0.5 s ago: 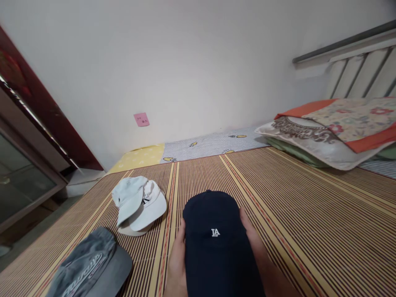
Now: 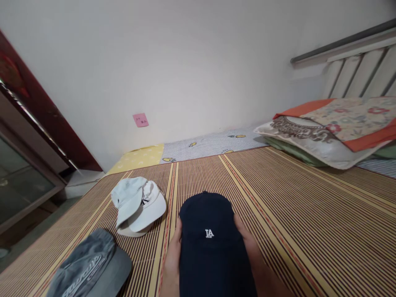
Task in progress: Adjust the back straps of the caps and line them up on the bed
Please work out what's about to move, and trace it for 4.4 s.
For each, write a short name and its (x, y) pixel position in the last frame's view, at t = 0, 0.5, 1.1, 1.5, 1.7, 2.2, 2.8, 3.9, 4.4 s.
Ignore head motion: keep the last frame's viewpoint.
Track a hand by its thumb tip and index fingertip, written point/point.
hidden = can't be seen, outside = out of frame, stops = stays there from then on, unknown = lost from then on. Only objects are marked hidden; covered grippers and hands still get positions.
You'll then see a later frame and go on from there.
left hand: (182, 205)/(189, 197) (180, 216)/(189, 205) (180, 226)/(197, 217) (179, 232)/(183, 212) (171, 228)/(185, 214) (175, 236)/(177, 213) (177, 234)/(181, 215) (176, 234)/(186, 220) (178, 232)/(180, 212)
right hand: (228, 213)/(210, 212) (230, 211)/(214, 209) (232, 206)/(210, 208) (235, 207)/(209, 211) (235, 208)/(209, 212) (235, 209)/(212, 206) (236, 208)/(216, 206) (236, 212)/(211, 210) (238, 206)/(209, 213)

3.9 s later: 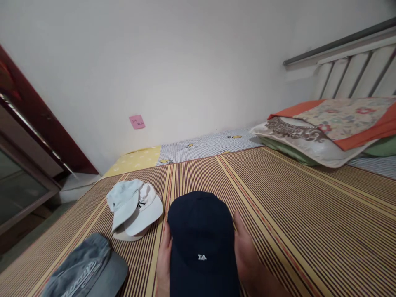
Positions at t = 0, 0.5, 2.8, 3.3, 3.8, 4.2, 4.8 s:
navy baseball cap with white logo: (202, 246) (210, 245) hidden (227, 248) (228, 250) stops
left hand: (172, 237)/(182, 222) (174, 235)/(176, 215) unknown
right hand: (231, 212)/(207, 211) (232, 206)/(204, 215) (241, 199)/(233, 201) (238, 213)/(223, 206) (243, 214)/(226, 209) (247, 215)/(231, 210) (246, 212)/(232, 207)

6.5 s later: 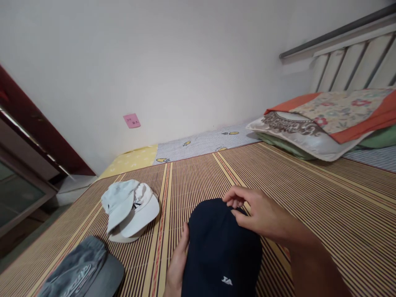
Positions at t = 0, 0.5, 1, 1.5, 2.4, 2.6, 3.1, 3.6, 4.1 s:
navy baseball cap with white logo: (223, 252) (222, 253) (221, 252) (222, 251) (221, 252) (220, 252) (217, 250) (198, 247) (163, 242)
left hand: (187, 229)/(195, 214) (184, 230)/(196, 216) (192, 228)/(203, 220) (189, 228)/(199, 220) (180, 242)/(182, 217) (182, 243)/(184, 217) (180, 238)/(184, 218) (176, 227)/(186, 217) (127, 236)/(141, 223)
right hand: (238, 210)/(226, 208) (238, 209)/(227, 205) (237, 208)/(227, 205) (233, 207)/(225, 205) (232, 207)/(224, 205) (233, 207)/(223, 204) (233, 208)/(224, 206) (224, 198)/(223, 201) (198, 232)/(200, 255)

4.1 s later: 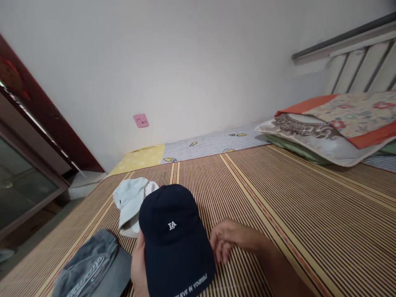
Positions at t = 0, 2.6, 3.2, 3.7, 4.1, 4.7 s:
navy baseball cap with white logo: (176, 238) (221, 225) (246, 159) (257, 171) (262, 173) (263, 173)
right hand: (214, 230)/(215, 253) (256, 245)/(239, 230) (263, 167)/(262, 164) (273, 179)/(275, 178) (281, 189)/(288, 185) (284, 192)/(289, 187)

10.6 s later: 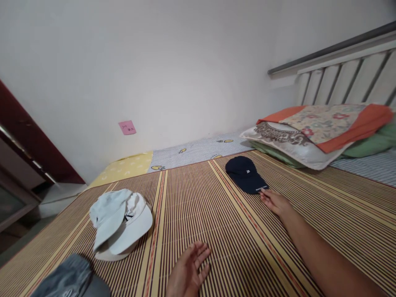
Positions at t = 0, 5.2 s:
navy baseball cap with white logo: (246, 174) (287, 186)
gray baseball cap with script lettering: (71, 280) (101, 244)
left hand: (194, 242)/(199, 242) outside

